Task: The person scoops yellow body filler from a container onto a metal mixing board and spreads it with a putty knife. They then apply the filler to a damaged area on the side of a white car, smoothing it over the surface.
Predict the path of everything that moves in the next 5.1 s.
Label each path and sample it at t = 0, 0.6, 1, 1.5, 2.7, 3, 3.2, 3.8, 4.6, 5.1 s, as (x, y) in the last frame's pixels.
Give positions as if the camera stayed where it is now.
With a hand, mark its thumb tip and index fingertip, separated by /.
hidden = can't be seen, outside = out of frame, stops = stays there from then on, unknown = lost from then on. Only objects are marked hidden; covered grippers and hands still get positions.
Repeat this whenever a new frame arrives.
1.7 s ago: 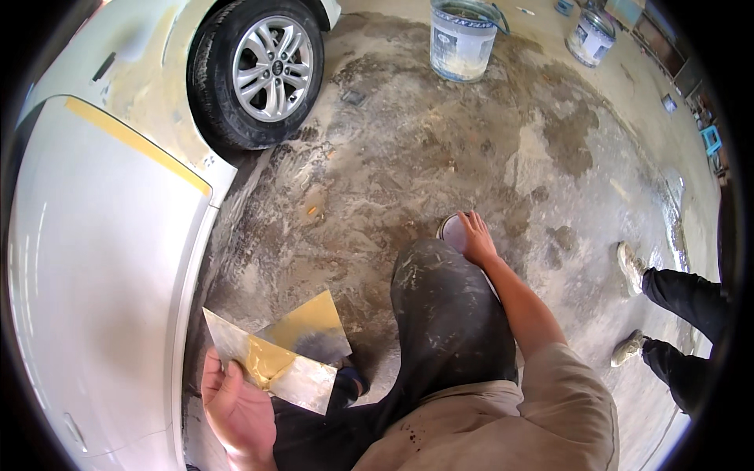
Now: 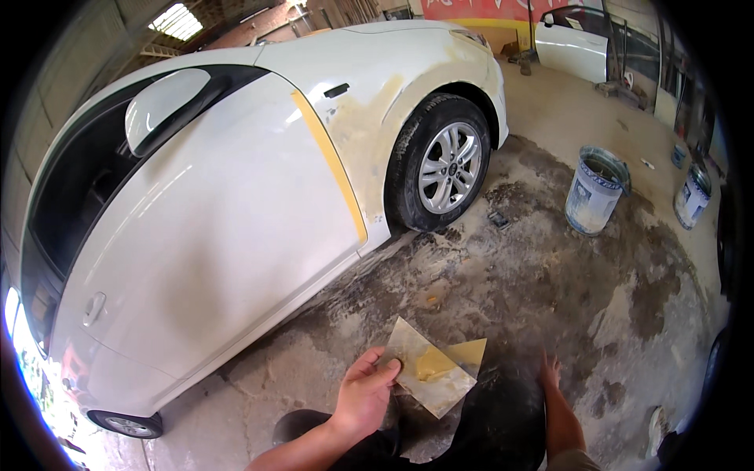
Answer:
metal mixing board with yellow filler: (428, 369) (444, 357) (444, 350) (467, 332) (399, 276) (379, 274) (387, 270) (384, 223) (375, 236) (373, 234)
flat metal putty scraper: (468, 357) (484, 349) (481, 343) (499, 331) (426, 279) (407, 272) (412, 266) (405, 213) (398, 225) (399, 226)
left hand: (393, 363)/(397, 349) (408, 351)/(414, 338) (419, 345)/(422, 335) (443, 323)/(446, 315) (380, 264)/(387, 259) (357, 263)/(363, 258) (367, 262)/(371, 260) (366, 225)/(365, 224) (355, 234)/(355, 234) (352, 232)/(355, 226)
right hand: (536, 373)/(545, 350) (554, 420)/(565, 405) (543, 421)/(554, 406) (540, 413)/(549, 401) (521, 333)/(526, 331) (557, 271)/(561, 271) (532, 191)/(534, 191) (374, 70)/(377, 47) (439, 60)/(450, 51) (381, 193)/(383, 163)

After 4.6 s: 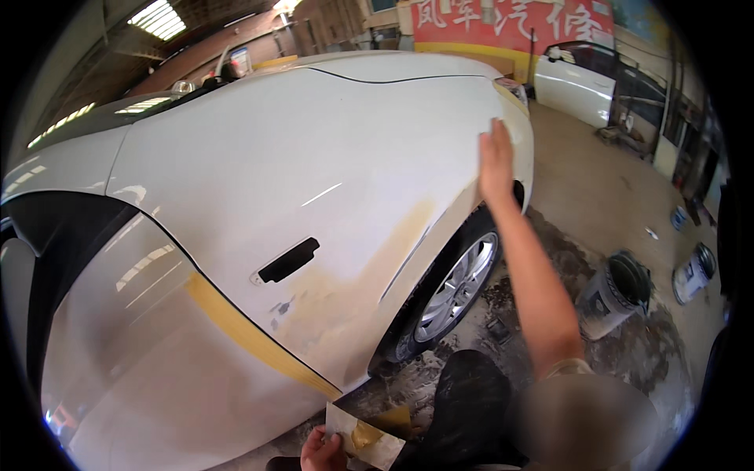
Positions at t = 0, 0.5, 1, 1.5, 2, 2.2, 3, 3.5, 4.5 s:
metal mixing board with yellow filler: (363, 438) (361, 446) (380, 428) (374, 418) (366, 405) (356, 408) (336, 411) (312, 435) (304, 450)
flat metal putty scraper: (394, 423) (398, 442) (418, 413) (459, 391) (461, 398) (420, 415) (390, 410) (375, 288) (337, 279)
left hand: (335, 436)/(335, 435) (331, 438)/(335, 429) (349, 424)/(350, 413) (338, 426)/(340, 421) (348, 429)/(341, 415) (343, 435)/(331, 420) (331, 444)/(319, 431) (285, 447)/(284, 440) (282, 455)/(283, 452)
right hand: (480, 139)/(495, 121) (367, 358)/(374, 321) (448, 417)/(428, 411) (467, 365)/(455, 362) (463, 404)/(459, 393) (427, 428)/(413, 419) (385, 440)/(362, 429) (371, 303)/(347, 298) (331, 293)/(306, 283)

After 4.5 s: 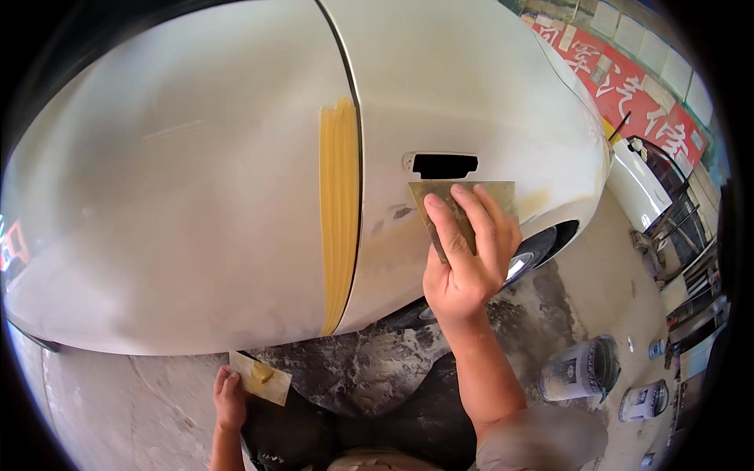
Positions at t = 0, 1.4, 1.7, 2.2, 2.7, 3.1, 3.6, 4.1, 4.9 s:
flat metal putty scraper: (463, 214) (466, 213) (453, 242) (440, 272) (490, 242) (499, 198) (494, 196) (476, 240) (508, 256)
right hand: (440, 225)/(432, 200) (448, 223)/(433, 201) (434, 253)/(414, 236) (418, 283)/(400, 271) (475, 265)/(455, 248) (492, 219)/(466, 196) (479, 217)/(458, 198) (453, 254)/(442, 243) (482, 269)/(478, 255)

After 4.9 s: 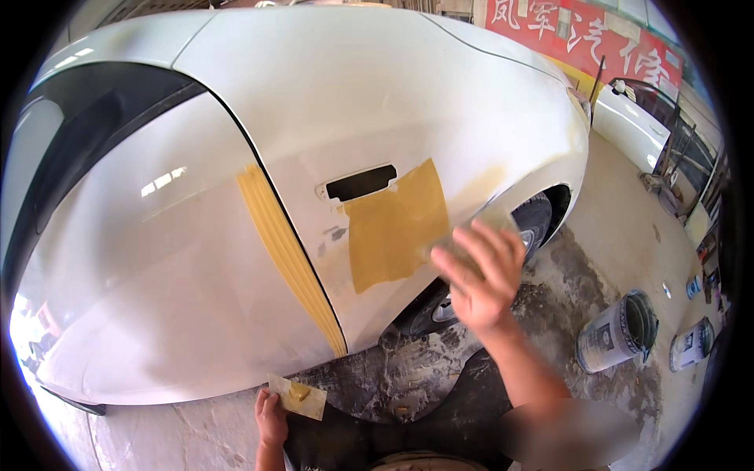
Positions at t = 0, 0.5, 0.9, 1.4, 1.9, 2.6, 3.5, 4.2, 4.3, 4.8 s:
flat metal putty scraper: (471, 244) (450, 159) (449, 172) (462, 220) (481, 144) (482, 188) (523, 150) (514, 148) (514, 152) (518, 183)
right hand: (450, 262)/(437, 250) (441, 175)/(421, 151) (436, 188)/(419, 165) (445, 240)/(424, 224) (471, 156)/(459, 133) (471, 202)/(461, 184) (519, 167)/(509, 143) (506, 161)/(500, 140) (506, 165)/(499, 144) (513, 202)/(500, 180)

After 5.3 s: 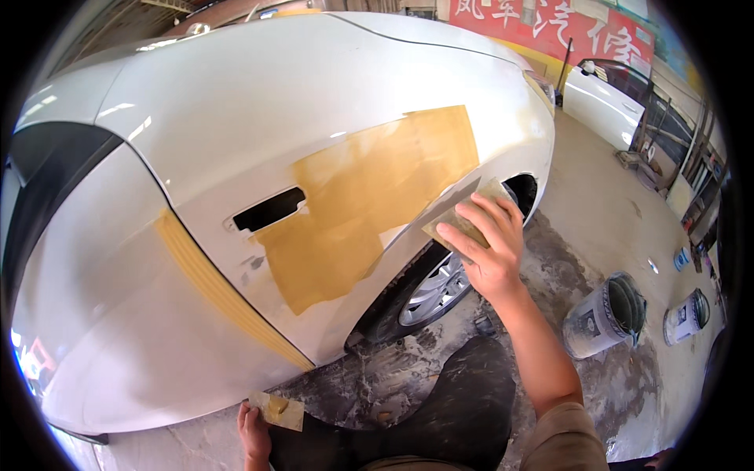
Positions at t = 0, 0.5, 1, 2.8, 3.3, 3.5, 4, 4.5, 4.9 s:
metal mixing board with yellow filler: (276, 411) (274, 412) (274, 412) (275, 413) (336, 400) (359, 395) (318, 385) (303, 386) (257, 391)
flat metal putty scraper: (469, 217) (405, 228) (426, 253) (419, 297) (420, 345) (413, 367) (429, 353) (353, 396) (359, 379)
left hand: (253, 410)/(256, 407) (252, 411)/(253, 406) (252, 412)/(255, 406) (252, 411)/(252, 406) (297, 402)/(299, 392) (317, 399)/(319, 389) (284, 399)/(282, 390) (291, 420)/(276, 410) (244, 425)/(235, 416)
right hand: (460, 236)/(444, 226) (391, 252)/(369, 246) (408, 277)/(397, 272) (404, 311)/(392, 305) (448, 342)/(435, 313) (439, 372)/(421, 338) (442, 355)/(437, 335) (354, 421)/(337, 410) (359, 403)/(343, 397)

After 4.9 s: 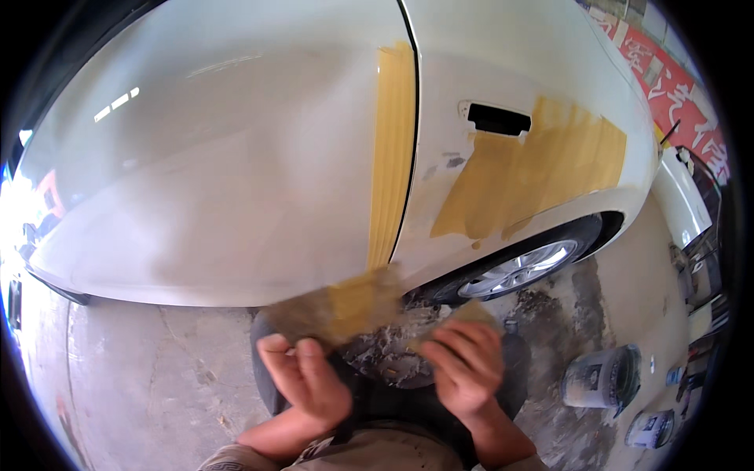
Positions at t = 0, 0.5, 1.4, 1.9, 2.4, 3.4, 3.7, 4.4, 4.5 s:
metal mixing board with yellow filler: (336, 309) (290, 339) (298, 340) stops
flat metal putty scraper: (455, 330) (515, 179) (483, 149) (524, 166) (491, 130) (516, 135) (551, 147) (486, 103) (482, 104)
left hand: (301, 343)/(292, 329) (265, 338)/(267, 337) stops
right hand: (440, 355)/(433, 344) (481, 223)/(462, 222) (463, 205)/(440, 207) (496, 207)/(475, 208) (476, 195)/(456, 196) (502, 188)/(478, 193) (531, 203)/(509, 199) (483, 165)/(451, 170) (480, 161)/(450, 165)

